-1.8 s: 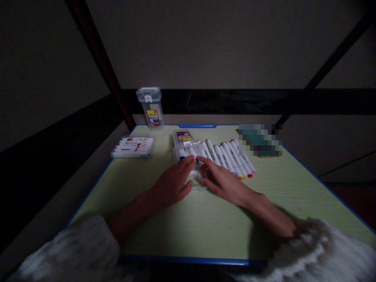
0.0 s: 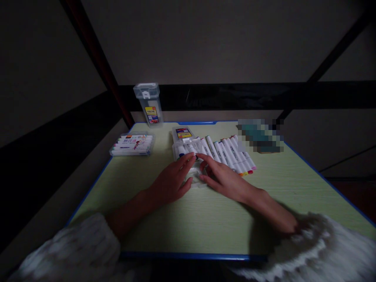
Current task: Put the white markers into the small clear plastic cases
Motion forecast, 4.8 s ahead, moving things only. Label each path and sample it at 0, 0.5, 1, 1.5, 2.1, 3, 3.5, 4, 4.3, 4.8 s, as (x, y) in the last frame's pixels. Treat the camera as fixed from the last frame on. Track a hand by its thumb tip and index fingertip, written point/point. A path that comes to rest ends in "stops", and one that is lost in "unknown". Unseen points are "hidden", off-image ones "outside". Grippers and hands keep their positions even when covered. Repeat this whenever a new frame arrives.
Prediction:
left hand: (191, 177)/(199, 159) (191, 178)/(199, 158) (191, 178)/(199, 158) (190, 178)/(199, 158) (190, 178)/(199, 158) (192, 178)/(195, 150) (190, 178)/(195, 152) (190, 177)/(199, 157) (188, 175)/(196, 169) (189, 185)/(195, 186)
right hand: (202, 176)/(195, 155) (202, 177)/(195, 155) (201, 177)/(195, 155) (202, 177)/(195, 155) (202, 176)/(195, 155) (201, 176)/(193, 153) (202, 176)/(194, 154) (202, 175)/(193, 154) (206, 169)/(198, 159) (234, 149)/(234, 152)

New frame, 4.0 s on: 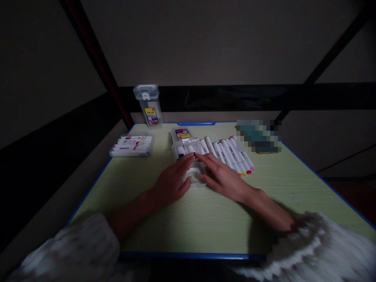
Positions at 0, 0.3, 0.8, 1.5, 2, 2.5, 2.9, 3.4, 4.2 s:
white marker with pale pink cap: (243, 152) (243, 152) (243, 151) (242, 151) (244, 152) (244, 153) (243, 152) (241, 146) (228, 131)
left hand: (189, 177)/(198, 158) (187, 176)/(195, 170) (188, 185)/(194, 187) (190, 187)/(196, 188) (190, 187)/(195, 188) (190, 187)/(193, 189) (189, 187)/(193, 189) (190, 187)/(192, 189) (189, 184)/(197, 183)
right hand: (202, 176)/(193, 155) (205, 169)/(197, 160) (232, 150)/(232, 152) (245, 155)/(249, 157) (246, 158)/(246, 156) (246, 160)/(246, 158) (246, 159)/(244, 154) (248, 152)/(248, 149) (242, 141)/(240, 138)

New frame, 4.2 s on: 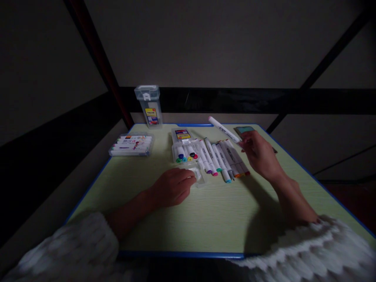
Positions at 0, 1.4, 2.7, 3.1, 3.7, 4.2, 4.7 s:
white marker with pale pink cap: (227, 132) (208, 151) (213, 163) (209, 172) (203, 178) (196, 178) (196, 177)
left hand: (188, 183)/(196, 183) (185, 175)/(192, 155) (190, 185)/(196, 173) (197, 197)/(198, 188) (202, 218)/(202, 195) (202, 215)/(200, 193) (203, 214)/(201, 195)
right hand: (240, 142)/(238, 139) (225, 156)/(218, 155) (230, 146)/(231, 142) (221, 148)/(223, 141) (211, 154)/(215, 148) (204, 169)/(199, 145) (202, 175)/(196, 146)

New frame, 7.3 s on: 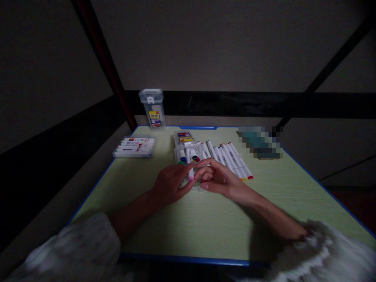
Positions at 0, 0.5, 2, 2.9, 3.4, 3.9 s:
right hand: (201, 188)/(196, 170) (200, 192)/(191, 181) (198, 198)/(189, 181) (199, 196)/(188, 177) (199, 193)/(188, 174) (199, 192)/(188, 173)

